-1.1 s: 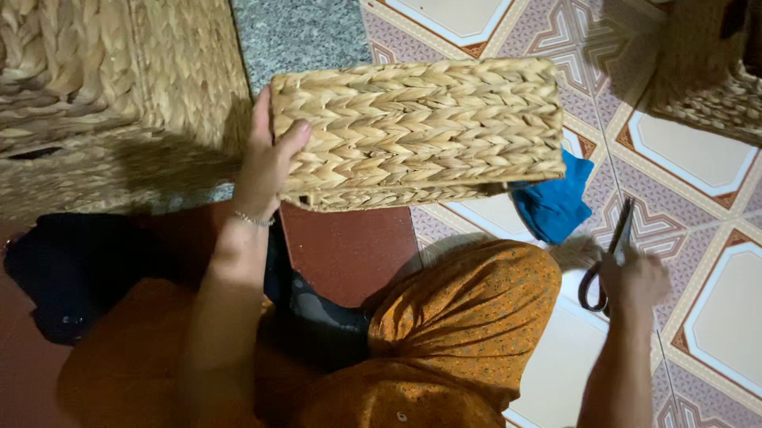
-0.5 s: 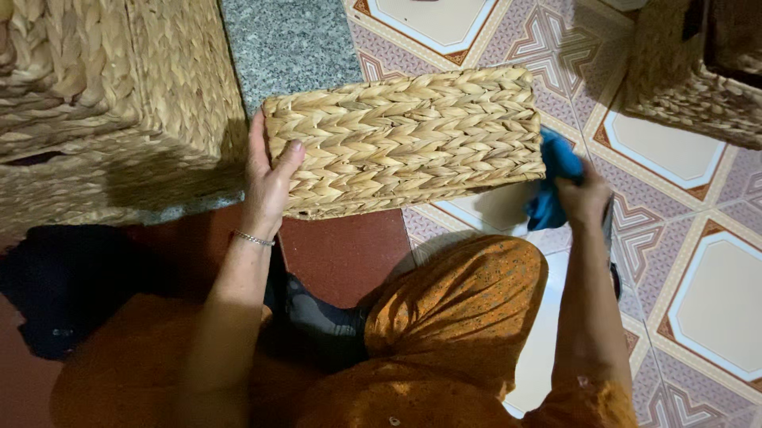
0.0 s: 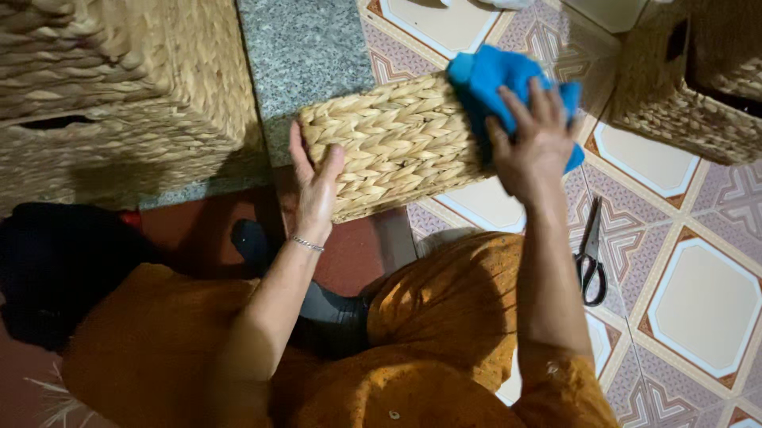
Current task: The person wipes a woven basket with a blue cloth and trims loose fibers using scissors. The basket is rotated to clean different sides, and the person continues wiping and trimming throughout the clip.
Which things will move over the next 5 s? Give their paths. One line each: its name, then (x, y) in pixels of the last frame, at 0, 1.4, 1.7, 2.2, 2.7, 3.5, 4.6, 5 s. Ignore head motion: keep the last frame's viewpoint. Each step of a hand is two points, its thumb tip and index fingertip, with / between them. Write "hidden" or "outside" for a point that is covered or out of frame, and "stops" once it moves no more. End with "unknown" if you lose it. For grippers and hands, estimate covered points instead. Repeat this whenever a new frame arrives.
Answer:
rectangular woven basket: (423, 140) (428, 136) (428, 139) (412, 134) (398, 115) (398, 127) (417, 165) (417, 165)
blue cloth: (506, 101) (388, 153) (570, 144) (492, 192) (490, 175) (522, 176) (535, 188) (535, 188)
left hand: (333, 147)/(296, 121) (309, 144)/(292, 121) (319, 144)/(291, 119) (317, 128)/(281, 107) (277, 86)/(265, 56) (312, 169)/(300, 133) (389, 200)/(397, 204) (395, 201)/(402, 201)
right hand: (485, 124)/(502, 91) (415, 179)/(403, 158) (572, 141)/(581, 128) (511, 175)/(506, 174) (494, 161)/(493, 158) (529, 171)/(533, 167) (586, 283)/(600, 282) (577, 295)/(595, 291)

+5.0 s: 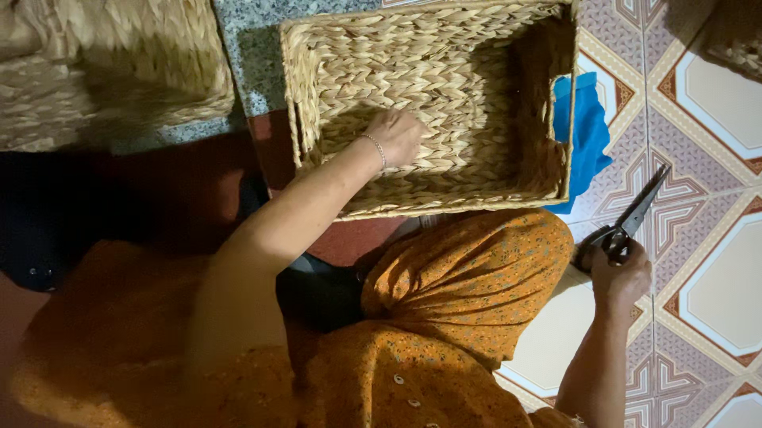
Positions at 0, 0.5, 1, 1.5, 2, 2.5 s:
black-handled scissors: (624, 226) (658, 228) (569, 165) (498, 153) (485, 161) (515, 162)
left hand: (403, 144)/(411, 142) (405, 139)/(406, 140) (411, 133)/(403, 141) (411, 128)/(415, 125) (412, 132)/(409, 136) (395, 121)/(412, 116)
right hand: (603, 252)/(625, 249) (644, 236)/(659, 231) (565, 194)/(569, 146) (511, 183)/(505, 136) (499, 193)/(512, 167) (544, 190)/(533, 153)

